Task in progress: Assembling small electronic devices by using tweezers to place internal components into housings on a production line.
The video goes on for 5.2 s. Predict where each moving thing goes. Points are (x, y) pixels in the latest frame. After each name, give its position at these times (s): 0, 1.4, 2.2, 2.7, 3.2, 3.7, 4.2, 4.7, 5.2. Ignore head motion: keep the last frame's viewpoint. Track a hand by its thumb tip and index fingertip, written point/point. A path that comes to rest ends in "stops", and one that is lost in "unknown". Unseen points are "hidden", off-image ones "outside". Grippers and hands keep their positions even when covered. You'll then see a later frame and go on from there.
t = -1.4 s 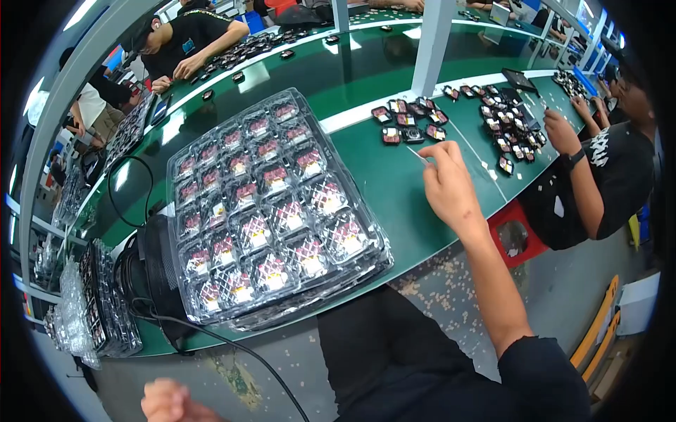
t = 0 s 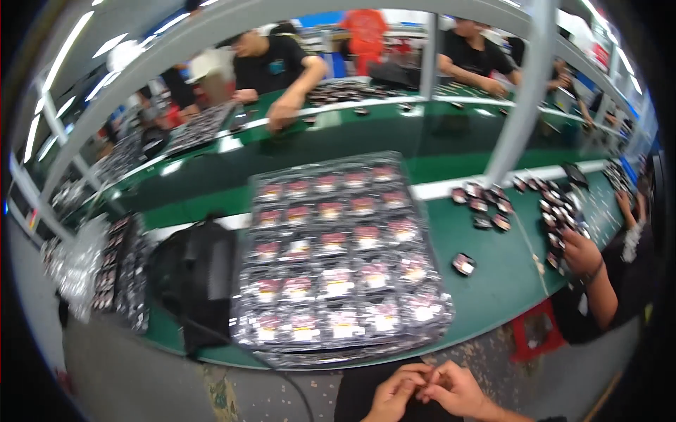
pile of small black housings: (560, 216) (528, 225) (466, 250) (468, 248) (474, 237) stops
left hand: (409, 381)/(417, 384) (365, 374)/(377, 375) (369, 375)/(381, 376) (374, 378)/(384, 378) (377, 378)/(385, 377) (394, 383)/(400, 382) (423, 411)/(434, 404) (429, 401)/(440, 393) (424, 390)/(435, 382)
right hand: (424, 391)/(433, 382) (519, 249)/(528, 218) (491, 243)/(501, 209) (518, 188)/(520, 174) (496, 218)/(499, 197) (516, 216)/(514, 199) (424, 408)/(419, 401) (490, 309)/(499, 299) (489, 309)/(495, 304)

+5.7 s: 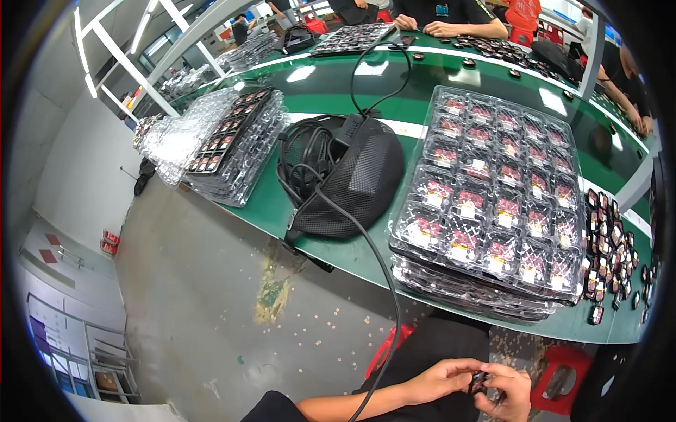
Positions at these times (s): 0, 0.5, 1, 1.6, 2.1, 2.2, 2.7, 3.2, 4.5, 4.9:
metal tweezers: hidden (490, 355) (473, 355) (474, 355) (475, 355) (474, 355) (472, 355) (469, 357) hidden hidden
black housing with red circuit board: (478, 382) (458, 359) (465, 353) (468, 354) (468, 353) (468, 353) (464, 353) (462, 354) (421, 225) (421, 222)
left hand: (470, 378)/(488, 367) (447, 368)/(462, 340) (456, 370)/(463, 336) (462, 372)/(466, 338) (466, 370)/(468, 337) (466, 368)/(467, 338) (462, 370)/(464, 337) (460, 368)/(461, 338) (441, 238)/(422, 229) (436, 265)/(424, 230)
right hand: (478, 394)/(490, 382) (471, 377)/(490, 343) (483, 367)/(487, 356) (479, 366)/(486, 355) (480, 363)/(487, 356) (479, 364)/(485, 356) (477, 363)/(483, 356) (476, 365)/(480, 357) (544, 299)/(567, 274) (547, 299)/(568, 273)

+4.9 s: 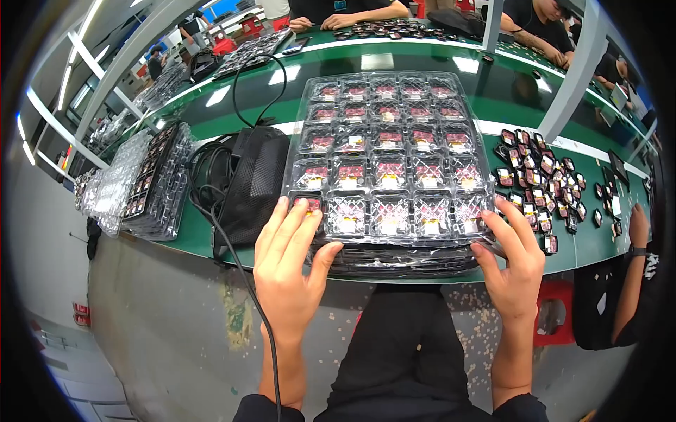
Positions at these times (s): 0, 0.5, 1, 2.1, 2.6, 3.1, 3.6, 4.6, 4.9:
metal tweezers: hidden hidden hidden hidden (443, 313) (419, 314) (418, 318) stops
black housing with red circuit board: hidden hidden hidden (444, 324) (416, 313) (400, 317) stops
left hand: (337, 243)/(314, 214) (335, 246)/(307, 215) (341, 277)/(295, 241) (434, 332)/(443, 304) (403, 321)/(412, 296) (384, 326)/(395, 299) (390, 330)/(395, 303) (396, 332)/(396, 305) (388, 324)/(394, 301)
right hand: (475, 246)/(488, 214) (478, 249)/(491, 217) (517, 234)/(545, 202) (438, 356)/(464, 317) (446, 319)/(446, 311) (428, 321)/(429, 311) (429, 322)/(429, 315) stops

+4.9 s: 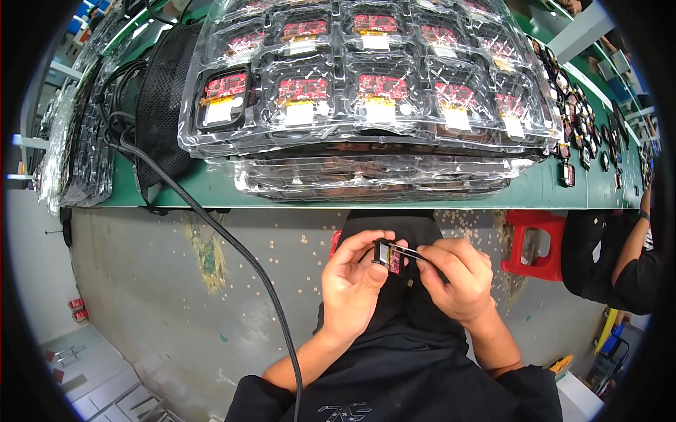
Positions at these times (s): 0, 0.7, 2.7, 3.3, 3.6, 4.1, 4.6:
metal tweezers: (410, 253) (409, 253) (547, 152) (542, 160) (539, 162) (527, 220) (495, 303)
black housing with red circuit board: (389, 256) (391, 259) (305, 153) (290, 94) (294, 100) (275, 87) (275, 87)
black housing with red circuit board: hidden hidden (541, 142) (535, 142) (526, 143) (537, 155) (454, 265)
left hand: (378, 270)/(381, 231) (377, 271)/(383, 234) (386, 208)/(278, 157) (334, 123)/(291, 104) (330, 129)/(299, 90) (361, 222)/(299, 162) (454, 299)/(447, 227)
right hand: (424, 262)/(425, 252) (425, 260)/(424, 252) (535, 156)/(550, 145) (531, 158)/(546, 148) (523, 157)/(540, 149) (532, 173)/(550, 165) (443, 301)/(483, 261)

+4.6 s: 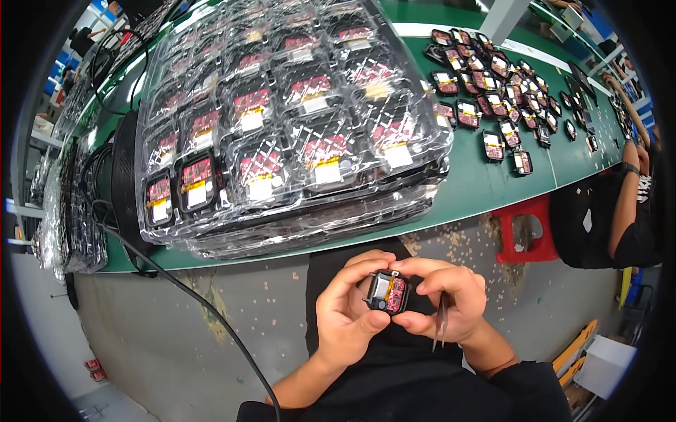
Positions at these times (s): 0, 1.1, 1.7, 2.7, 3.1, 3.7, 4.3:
metal tweezers: (440, 320) (392, 286) (383, 283) (381, 275) (383, 274) (383, 277) (401, 285)
black housing with red circuit board: (388, 292) (339, 278) (352, 288) (360, 283) (359, 283) (360, 286) (366, 306)
left hand: (386, 325)/(377, 257) (334, 294)/(328, 257) (353, 308)/(337, 265) (358, 299)/(348, 261) (356, 299)/(346, 261) (365, 301)/(347, 266) (379, 333)/(350, 289)
right hand: (387, 325)/(418, 283) (411, 293)/(408, 283) (394, 287)/(391, 271) (401, 276)/(397, 267) (400, 274)/(397, 267) (401, 279)/(397, 271) (414, 281)/(411, 274)

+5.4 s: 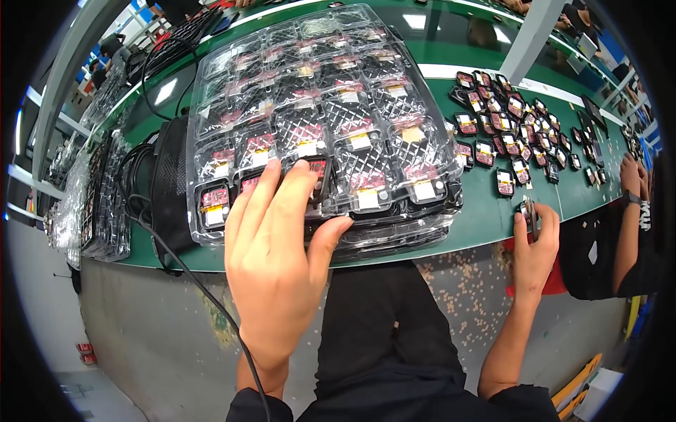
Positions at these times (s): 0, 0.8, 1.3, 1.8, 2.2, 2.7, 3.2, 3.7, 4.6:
metal tweezers: (533, 219) (535, 222) (531, 221) (483, 263) (420, 305) (395, 301) (383, 298) stops
black housing with red circuit board: (308, 177) (311, 178) (301, 194) (295, 188) stops
black housing with red circuit board: (525, 213) (526, 214) (523, 213) (418, 298) (388, 304) (366, 306) stops
left hand: (333, 218)/(310, 172) (310, 197)/(301, 189) (311, 241)/(300, 214) (415, 331)/(399, 267) (374, 318)/(369, 310) (381, 333)/(356, 287) (376, 328)/(357, 283) stops
right hand: (523, 215)/(534, 207) (523, 216)/(534, 211) (518, 215)/(530, 208) (402, 333)/(429, 294) (381, 339)/(401, 310) (388, 313)/(390, 286) (398, 304)/(397, 291) stops

